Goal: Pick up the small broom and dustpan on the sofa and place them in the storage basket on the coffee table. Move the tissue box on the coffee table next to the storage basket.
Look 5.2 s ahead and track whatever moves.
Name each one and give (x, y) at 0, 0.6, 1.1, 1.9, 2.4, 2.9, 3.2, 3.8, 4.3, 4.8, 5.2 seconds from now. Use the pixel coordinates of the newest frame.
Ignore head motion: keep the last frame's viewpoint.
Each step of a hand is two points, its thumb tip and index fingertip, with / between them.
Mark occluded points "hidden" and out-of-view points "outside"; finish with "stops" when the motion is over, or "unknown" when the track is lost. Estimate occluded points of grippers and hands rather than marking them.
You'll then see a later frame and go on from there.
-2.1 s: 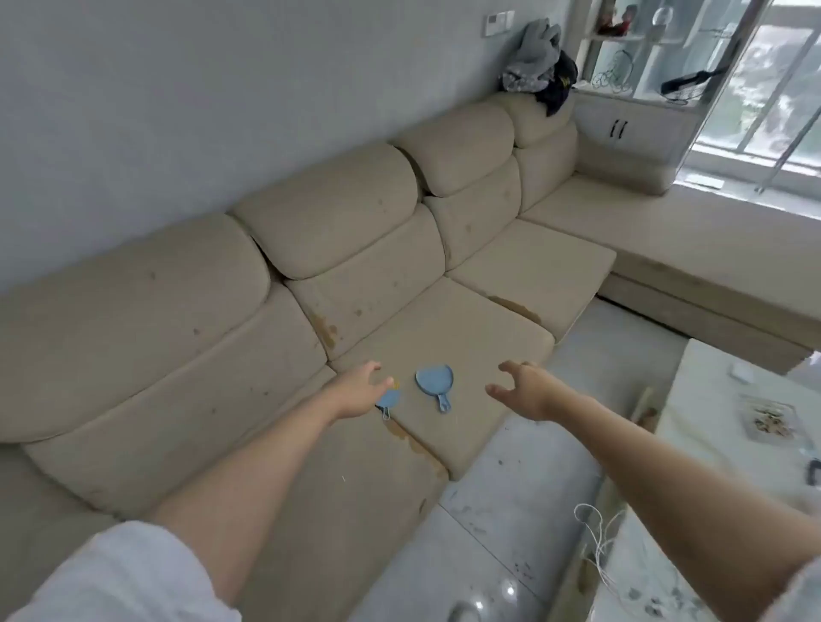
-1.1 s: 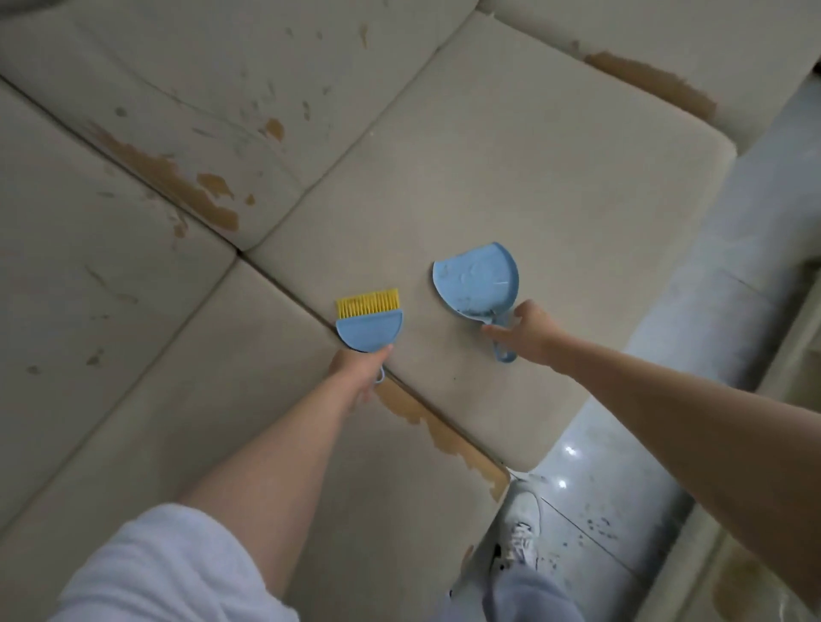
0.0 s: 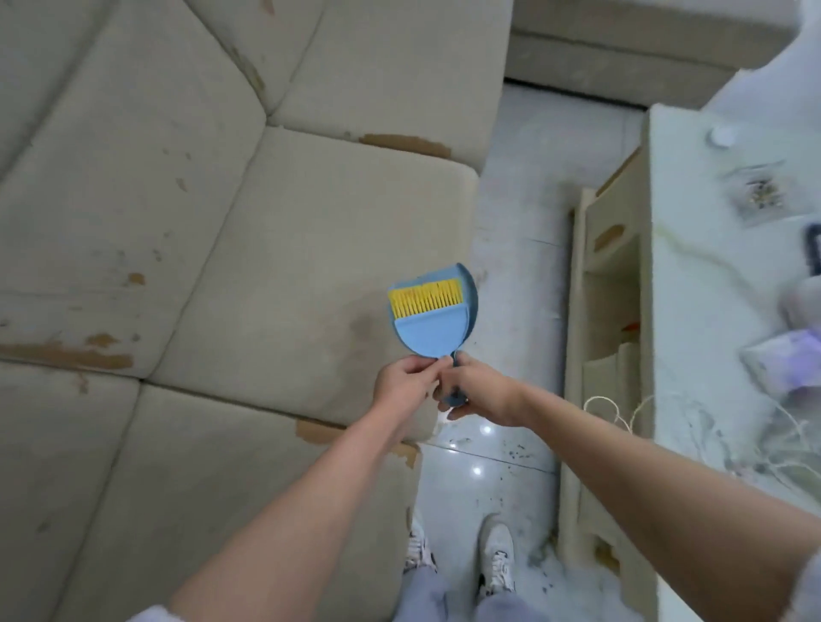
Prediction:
small blue brush with yellow bristles: (430, 319) (629, 365) outside outside outside outside outside outside stops
small blue dustpan: (443, 292) (659, 348) outside outside outside outside outside outside stops
left hand: (448, 360)/(447, 368) (664, 430)/(642, 407) outside outside outside outside outside outside outside outside outside
right hand: (442, 390)/(433, 374) (666, 452)/(640, 425) outside outside outside outside outside outside outside outside outside

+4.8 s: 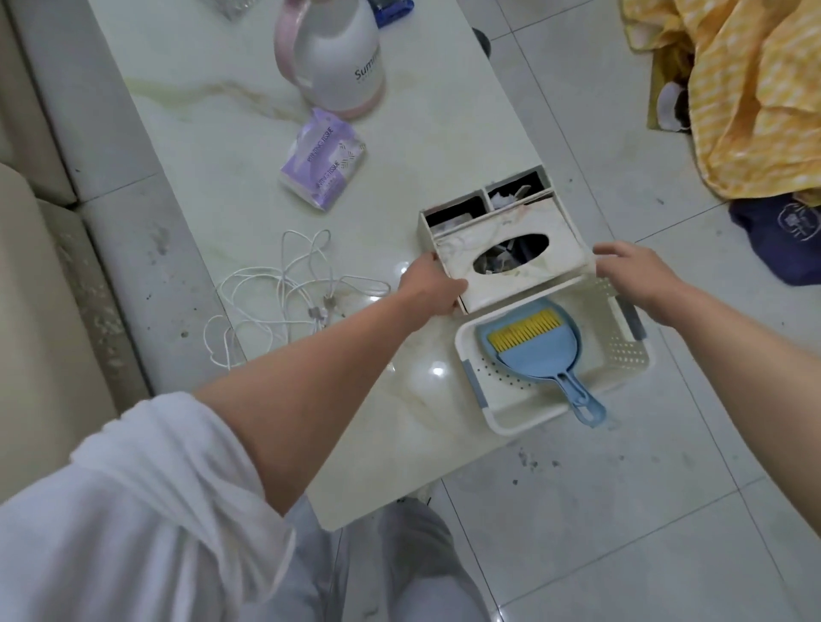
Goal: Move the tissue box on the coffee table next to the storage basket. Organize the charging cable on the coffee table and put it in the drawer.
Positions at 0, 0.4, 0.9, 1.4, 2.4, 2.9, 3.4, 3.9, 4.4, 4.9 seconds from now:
white storage basket: (554, 354) (567, 343) (532, 368) stops
white marble-pattern tissue box: (505, 246) (519, 241) (524, 267) stops
white charging cable: (289, 295) (289, 295) (289, 295) (238, 319) (207, 235) (153, 161) (166, 149) (176, 130) (194, 159) (129, 189)
left hand: (462, 283)/(446, 269) (478, 281)/(463, 270) (315, 261)/(311, 255) (236, 272)/(217, 278) (211, 192)/(208, 204) (223, 150)/(220, 163) (161, 176)/(217, 176) (180, 153)/(190, 162) (226, 183)/(221, 181) (170, 203)/(188, 197)
right hand: (595, 269)/(591, 250) (626, 291)/(614, 260) (457, 211)/(449, 198) (290, 299)/(335, 278) (255, 238)/(263, 247) (174, 175)/(198, 166) (197, 153)/(198, 140) (208, 125)/(207, 137) (243, 173)/(237, 180) (176, 252)/(182, 257)

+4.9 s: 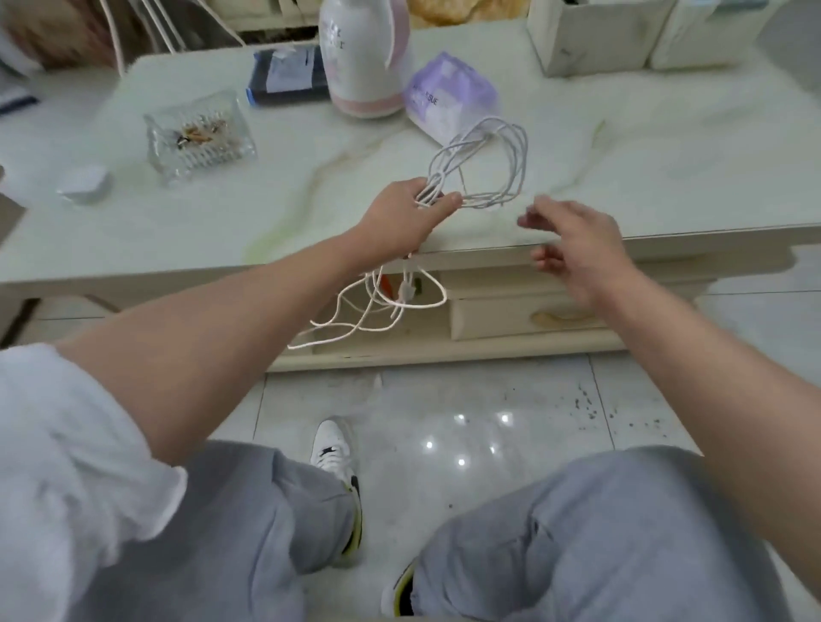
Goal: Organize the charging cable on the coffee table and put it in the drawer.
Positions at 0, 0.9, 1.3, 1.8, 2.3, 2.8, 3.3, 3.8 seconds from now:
white charging cable: (443, 192) (519, 203) (534, 210) (576, 312) (657, 281) (706, 235) (608, 324) (557, 336)
cream wooden drawer: (558, 315) (589, 322) (596, 349) (603, 364) stops
left hand: (461, 193)/(438, 213) (528, 206)/(490, 210) (545, 215)/(503, 220) (584, 321)/(582, 308) (649, 290)/(654, 277) (694, 243)/(696, 236) (592, 319)/(595, 315) (529, 363)/(528, 301)
right hand: (534, 196)/(530, 215) (567, 335)/(567, 349) (582, 391)/(588, 407) (595, 343)/(606, 359) (585, 328)/(588, 308) (530, 326)/(517, 329) (610, 337)/(603, 321) (586, 316)/(589, 328)

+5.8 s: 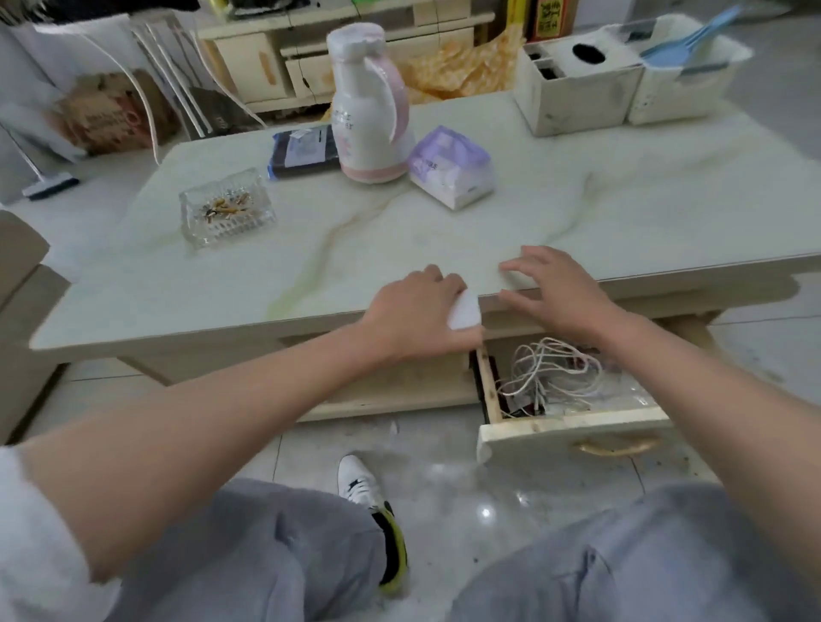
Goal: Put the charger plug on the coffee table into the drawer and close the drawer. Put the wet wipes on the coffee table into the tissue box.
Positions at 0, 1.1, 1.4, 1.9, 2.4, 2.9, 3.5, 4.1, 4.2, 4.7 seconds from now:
cream wooden drawer: (597, 410) (618, 395) (615, 386) (584, 354) (577, 349) (577, 349) hidden hidden hidden hidden
white square charger plug: (464, 309) (573, 386) (573, 386) hidden hidden hidden hidden hidden hidden hidden
purple wet wipes pack: (452, 167) (452, 167) (452, 167) (452, 167) (452, 167) (452, 167) (452, 167) (453, 163) (467, 142) (483, 98)
left hand: (484, 330)/(460, 293) (608, 314)/(614, 293) (567, 268)/(576, 257) (560, 256)/(577, 259) (558, 258)/(572, 258) (453, 180)/(466, 177) (433, 155)/(425, 188) (442, 153)/(442, 173) (460, 147)/(458, 164) (480, 103)/(474, 120)
right hand: (501, 294)/(502, 270) (625, 422)/(628, 401) (610, 414)/(618, 380) (586, 346)/(591, 347) (584, 281)/(611, 305) (499, 152)/(496, 159) (465, 113)/(466, 122) (500, 111)/(501, 128) (488, 111)/(490, 130) (508, 59)/(516, 76)

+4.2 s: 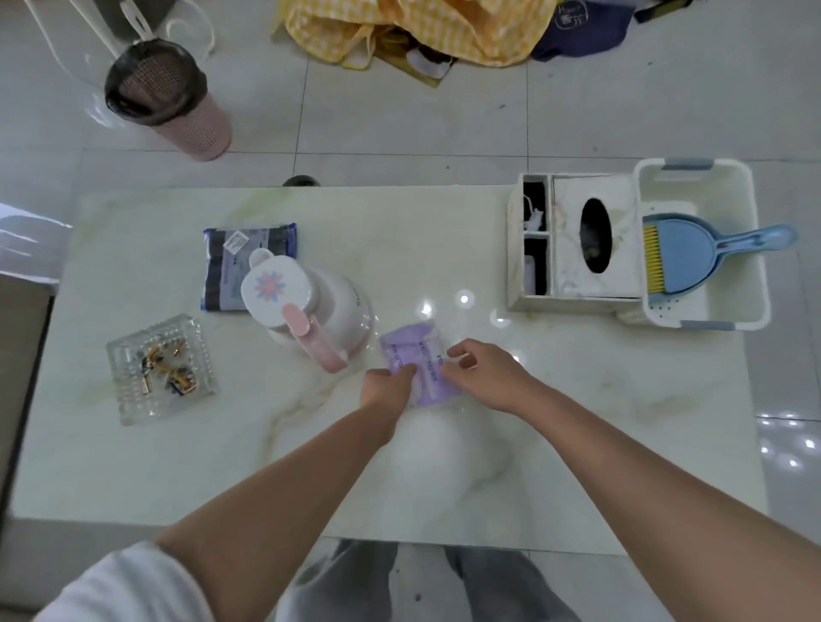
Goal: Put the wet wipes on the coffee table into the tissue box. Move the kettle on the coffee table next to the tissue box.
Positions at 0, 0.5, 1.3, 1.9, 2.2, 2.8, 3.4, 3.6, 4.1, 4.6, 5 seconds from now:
white marble-pattern tissue box: (576, 241) (576, 241) (581, 236) (576, 224) (583, 230) (579, 241) (570, 249) (580, 250) stops
purple wet wipes pack: (419, 364) (443, 326) (497, 230) (632, 215) (727, 215) (584, 243) (595, 232) stops
left hand: (412, 365)/(407, 381) (439, 332)/(432, 336) (493, 242)/(484, 250) (628, 219)/(622, 238) (665, 228)/(624, 234) (540, 201)/(563, 230) (602, 258)/(595, 249) (457, 303)/(459, 294) (253, 331)/(269, 351) (281, 323)/(296, 260) (299, 328)/(287, 264)
right hand: (441, 365)/(447, 351) (478, 303)/(484, 323) (570, 267)/(579, 252) (641, 212)/(632, 218) (731, 219)/(733, 211) (603, 254)/(602, 231) (625, 254)/(625, 222) (616, 236)/(641, 205) (330, 323)/(341, 334) (296, 364)/(278, 348) (304, 365)/(276, 355)

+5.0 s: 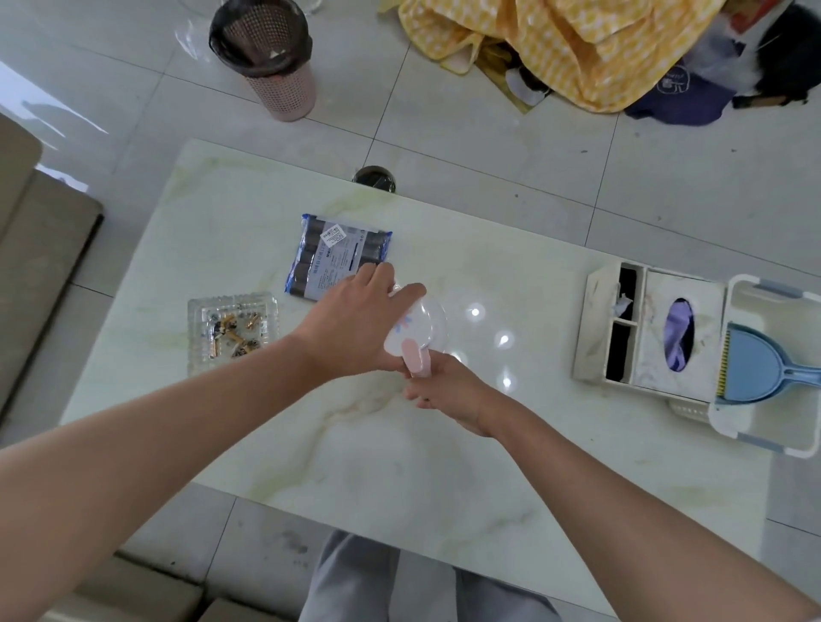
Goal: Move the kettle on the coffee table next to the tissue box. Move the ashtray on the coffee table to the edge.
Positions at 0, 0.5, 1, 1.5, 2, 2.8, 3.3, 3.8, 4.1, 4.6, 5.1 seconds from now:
white and pink kettle: (408, 327) (415, 342) (478, 313) (565, 285) (553, 274) (559, 269) (577, 285) stops
square glass ashtray: (232, 330) (232, 330) (232, 330) (232, 330) (232, 330) (232, 330) (232, 330) (243, 340) (226, 266) (208, 185) (198, 185)
left hand: (416, 359)/(413, 293) (388, 348)/(452, 325) (469, 279)/(497, 264) (607, 224)/(622, 224) (536, 266)/(550, 244) (582, 313)/(541, 248) (327, 280)/(320, 269) (200, 311)/(210, 323) (176, 229)/(190, 247) (173, 153)/(183, 167) (150, 133)/(146, 128)
right hand: (406, 391)/(382, 374) (430, 389)/(432, 386) (502, 359)/(504, 367) (567, 314)/(574, 321) (627, 351)/(630, 308) (611, 382)/(644, 310) (406, 330)/(414, 350) (269, 324)/(276, 317) (251, 261)/(265, 253) (237, 192)/(254, 185) (241, 187)/(255, 172)

